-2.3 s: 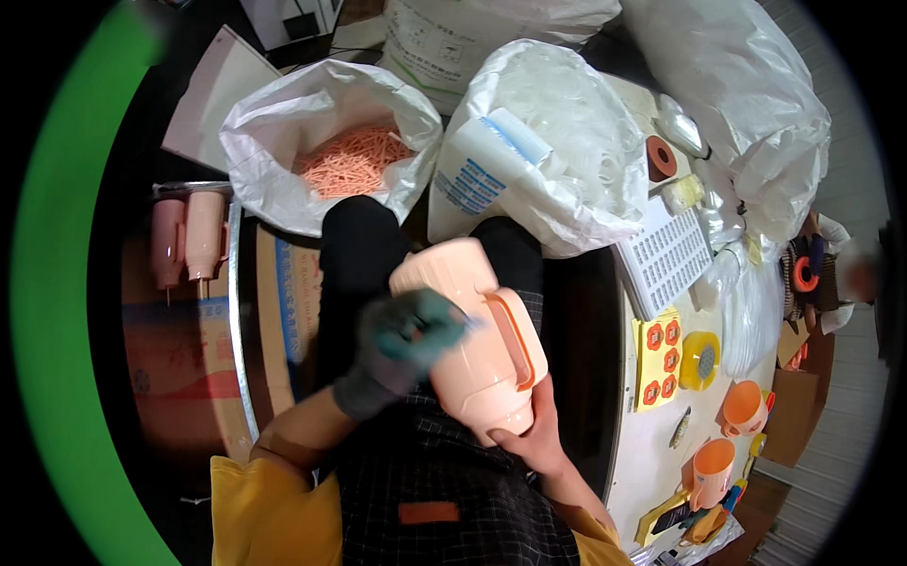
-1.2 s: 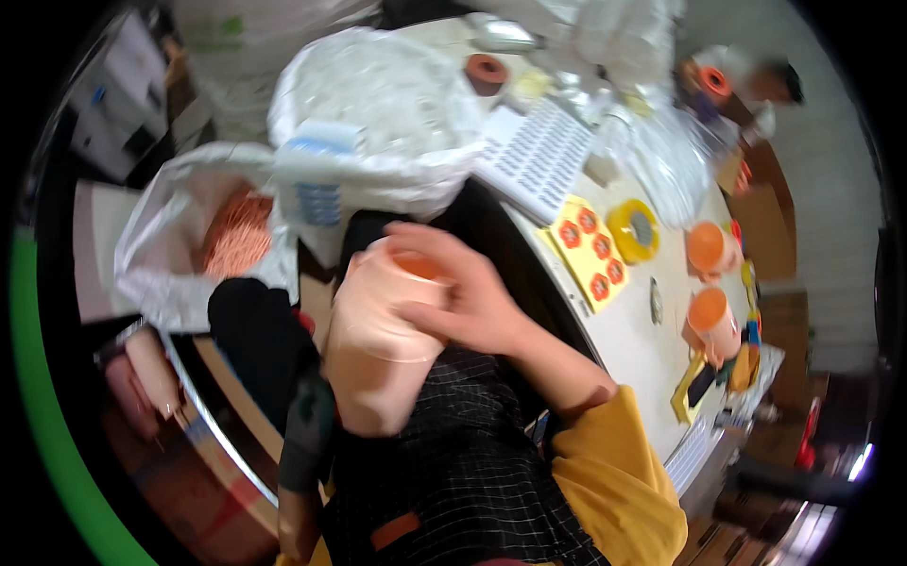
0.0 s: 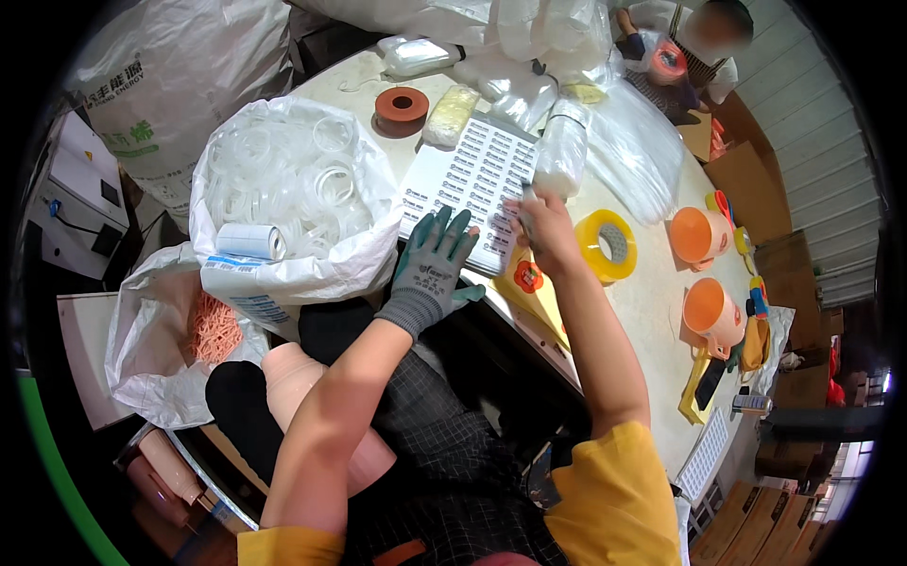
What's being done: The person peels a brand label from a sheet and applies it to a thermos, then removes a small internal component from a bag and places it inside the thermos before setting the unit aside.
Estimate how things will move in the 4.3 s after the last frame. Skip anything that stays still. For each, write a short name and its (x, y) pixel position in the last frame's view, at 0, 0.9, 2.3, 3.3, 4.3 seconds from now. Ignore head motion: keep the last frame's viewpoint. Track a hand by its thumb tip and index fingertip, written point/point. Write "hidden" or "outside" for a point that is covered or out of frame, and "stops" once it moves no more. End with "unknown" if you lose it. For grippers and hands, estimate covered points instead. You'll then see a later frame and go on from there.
pink thermos shell: (323, 413) (323, 413) (339, 424) (324, 437) (314, 396)
small utility knife: (526, 195) hidden (331, 423) (348, 457) (597, 319)
black-lettered brand label: hidden (453, 143) (327, 419) hidden hidden
left hand: (475, 285)/(470, 223) (481, 304)/(469, 261) (357, 459)/(351, 458) (265, 382)/(254, 361) (559, 325)/(565, 296)
right hand: (523, 196)/(520, 193) (466, 157)/(459, 142) (353, 421)/(328, 415) (350, 459)/(334, 436) (583, 314)/(598, 316)

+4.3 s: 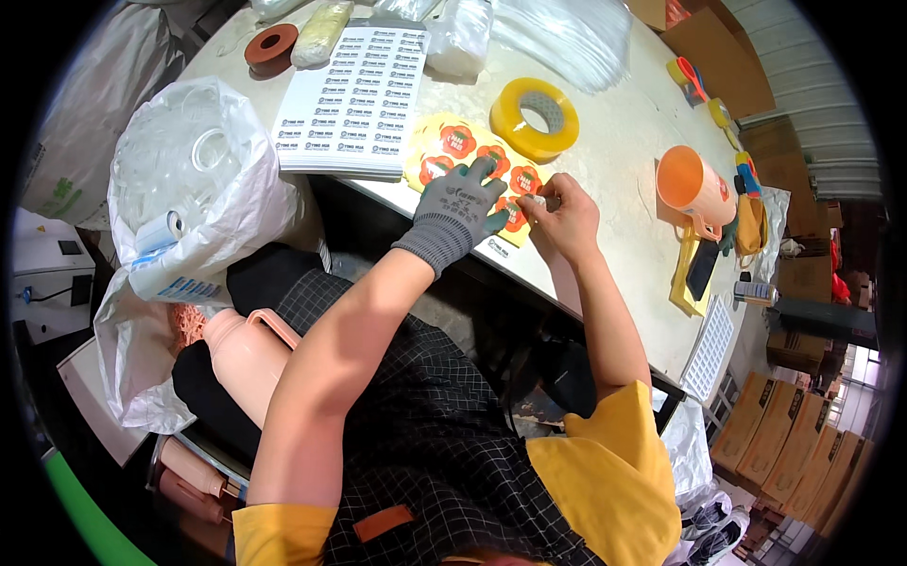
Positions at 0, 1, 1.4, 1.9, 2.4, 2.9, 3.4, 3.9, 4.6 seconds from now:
pink thermos shell: (252, 361) (254, 394) (256, 393) (250, 417) (626, 97) (629, 106) (632, 118) (637, 139) (637, 139)
pink thermos shell: (191, 467) (191, 467) (191, 467) (191, 467) (191, 467) (191, 467) (200, 488) (209, 477) (241, 465)
small utility knife: (539, 202) (257, 335) (246, 321) (385, 409) hidden hidden hidden (554, 252) (554, 252)
orange persimmon sticker: (512, 214) (260, 391) (267, 383) (222, 413) hidden hidden hidden hidden hidden
pink plastic sprue stick: (229, 496) (229, 496) (229, 496) (229, 496) (229, 496) (229, 496) (262, 489) (319, 472) (321, 410)
left hand: (498, 217)/(498, 183) (355, 433)/(304, 433) (339, 414)/(286, 397) (301, 474)/(232, 436) (285, 439)/(245, 424) (239, 475)/(250, 495) (233, 476)/(240, 483) (265, 476)/(267, 452) (309, 443)/(290, 432)
right hand: (526, 199)/(547, 199) (253, 370)/(263, 333) (255, 353)/(245, 317) (342, 405)/(324, 384) (622, 107)/(632, 89) (370, 307)/(349, 280) (329, 374)/(299, 354) (284, 472)/(235, 483) (282, 444)/(239, 418)

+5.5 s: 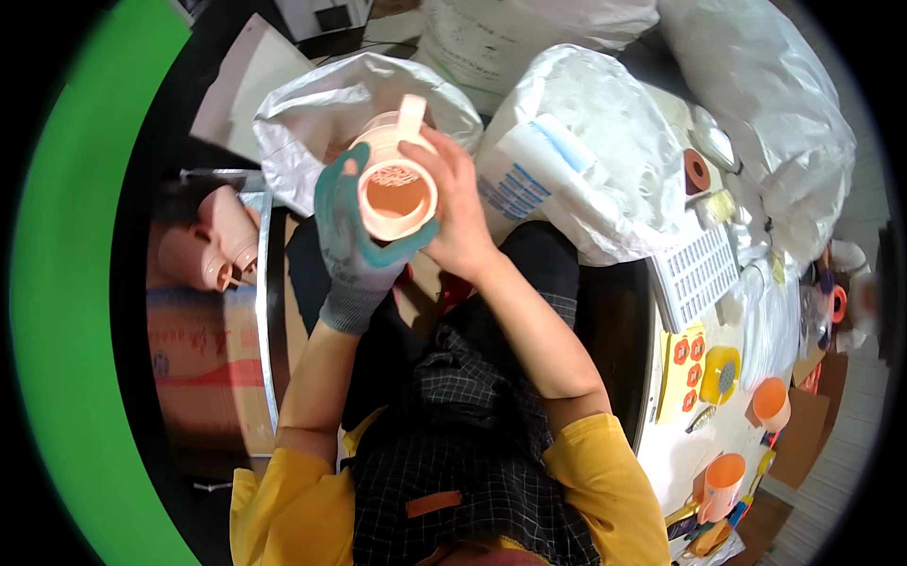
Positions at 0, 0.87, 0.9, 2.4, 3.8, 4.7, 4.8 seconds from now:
pink thermos shell: (397, 177) (501, 328) (500, 329) (488, 317) (476, 334) (470, 321) (464, 322)
blue barcode label: hidden hidden hidden hidden (511, 190) (427, 284) (420, 287)
left hand: (431, 214)/(359, 159) (504, 367)/(503, 301) (504, 367)/(500, 297) (477, 301)/(471, 295) (496, 191)/(494, 177) (410, 289)/(405, 277) (406, 291)/(401, 279)
right hand: (393, 216)/(406, 147) (640, 178)/(642, 181) (642, 177)/(643, 178) (470, 355)/(494, 343) (521, 202)/(528, 176) (479, 402)/(507, 352) (477, 402)/(500, 356)

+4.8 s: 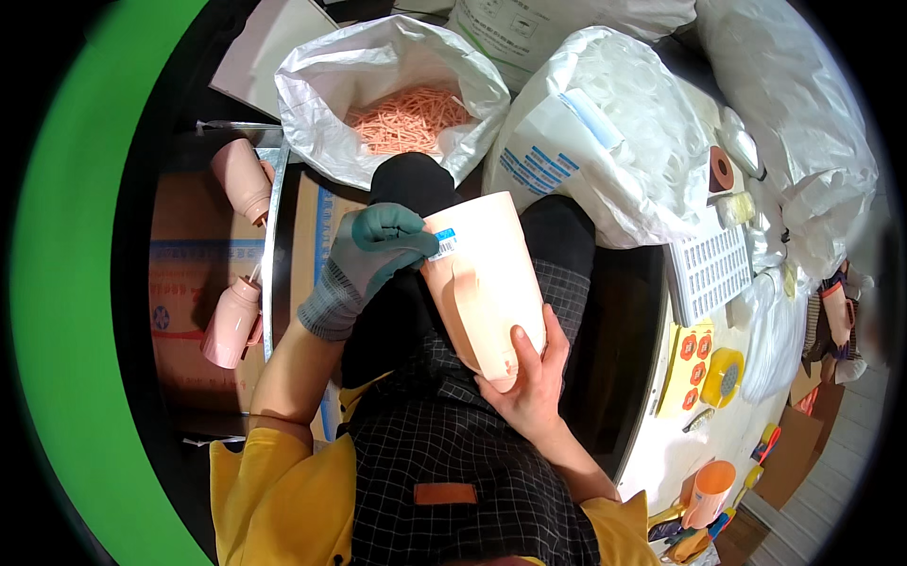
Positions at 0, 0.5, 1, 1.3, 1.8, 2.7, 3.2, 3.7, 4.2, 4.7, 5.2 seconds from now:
pink thermos shell: (482, 287) (477, 288) (491, 320) (481, 289) (471, 277) (475, 280) (475, 280) (479, 289) (496, 300) (491, 299) (449, 288)
small utility knife: (697, 420) (697, 420) (697, 420) (697, 420) (676, 433) (734, 248) (757, 250) (534, 285) (538, 303) (520, 316) (502, 330)
black-lettered brand label: hidden hidden hidden hidden hidden (730, 241) (755, 240) (518, 277) (509, 286) (503, 276) hidden
left hand: (430, 246)/(425, 233) (412, 246)/(397, 231) (434, 315)/(435, 280) (495, 317)/(513, 274) (485, 289)/(506, 246) (638, 321)/(680, 291) (643, 323)/(678, 290) (490, 328)/(497, 294) (498, 336)/(495, 301) (494, 330)/(493, 296) (478, 216)/(477, 185)
right hand: (484, 372)/(517, 325) (482, 374)/(493, 334) (524, 253)/(540, 226) (672, 350)/(685, 347) (678, 438)/(684, 433) (727, 246)/(730, 249) (750, 252)/(754, 245) (530, 304)/(536, 282) (522, 304)/(519, 285) (570, 305)/(577, 283) (485, 330)/(508, 303)

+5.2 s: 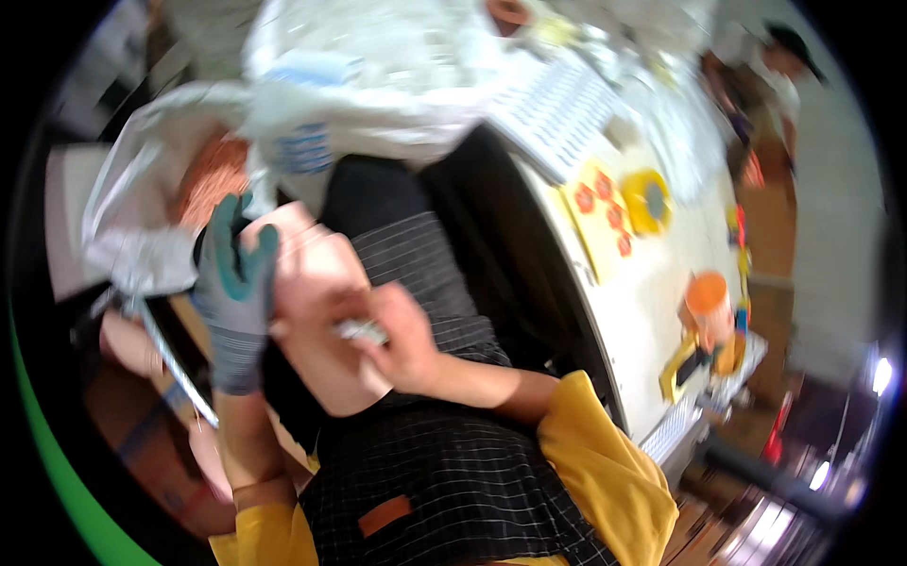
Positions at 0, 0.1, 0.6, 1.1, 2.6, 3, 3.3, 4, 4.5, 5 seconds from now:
pink thermos shell: (320, 308) (321, 312) (319, 282) (319, 282) (345, 272) (341, 260) (337, 282) (649, 181) (732, 230) (717, 252)
small utility knife: (361, 333) (365, 350) (604, 209) (607, 211) (345, 247) (337, 229) (319, 254) (671, 252) (677, 225) (643, 256)
blue barcode label: hidden hidden (380, 346) hidden hidden hidden (395, 320) hidden hidden hidden
orange persimmon sticker: (584, 198) (584, 198) (584, 198) (590, 204) (324, 290) (334, 272) (312, 290) hidden hidden hidden
left hand: (273, 248)/(255, 221) (270, 234)/(269, 213) (383, 180)/(382, 145) (571, 208)/(579, 186) (339, 337)/(324, 307) (340, 334)/(342, 296) (339, 339)/(317, 309) (348, 336)/(308, 285) (398, 341)/(382, 291) (460, 368)/(457, 320)
right hand: (354, 338)/(347, 307) (356, 357)/(348, 327) (600, 209)/(602, 209) (600, 210)/(605, 216) (340, 264)/(369, 235) (337, 257)/(354, 215) (320, 267)/(334, 225) (638, 223)/(650, 219) (667, 216)/(682, 221) (636, 257)/(647, 257)

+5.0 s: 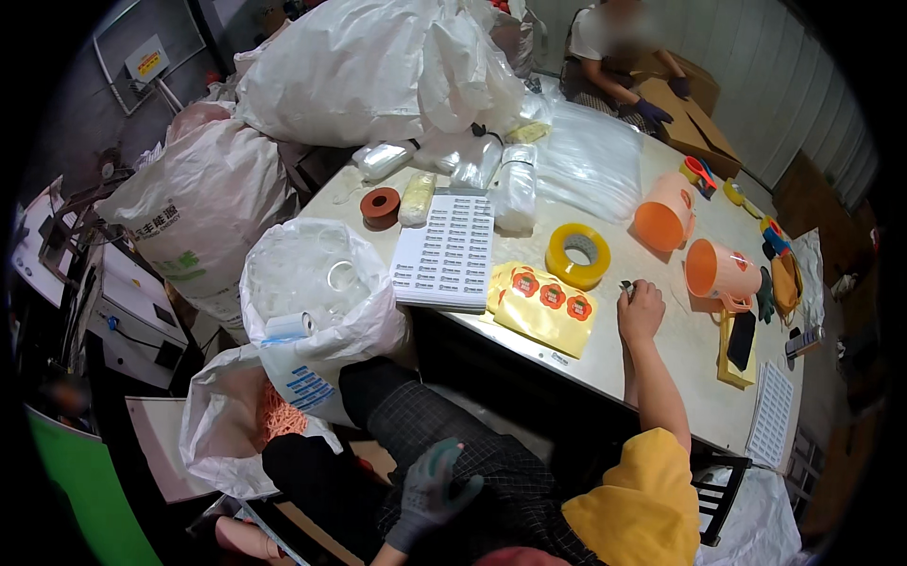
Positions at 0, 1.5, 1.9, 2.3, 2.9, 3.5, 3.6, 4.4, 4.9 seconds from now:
pink thermos shell: outside outside outside outside outside (375, 473) (369, 496) (306, 481) (361, 495)
small utility knife: (628, 289) (640, 293) (647, 307) (656, 323) (671, 356) stops
pink plastic sprue stick: hidden hidden hidden outside (326, 537) (377, 422) (356, 506) hidden hidden
left hand: (479, 481)/(458, 446) (498, 493)/(486, 465) (518, 496)/(500, 466) (323, 547)/(293, 547) (312, 527)/(288, 523) (306, 549)/(278, 544) (311, 555)/(281, 549) (324, 514)/(259, 508) (389, 507)/(337, 486)
right hand: (624, 294)/(634, 285) (636, 299)/(644, 292) (617, 296)/(637, 272) (485, 473)/(466, 452) (414, 524)/(392, 507) (368, 494)/(348, 456) (359, 537)/(341, 507) (313, 528)/(272, 497) (390, 292)/(382, 288)

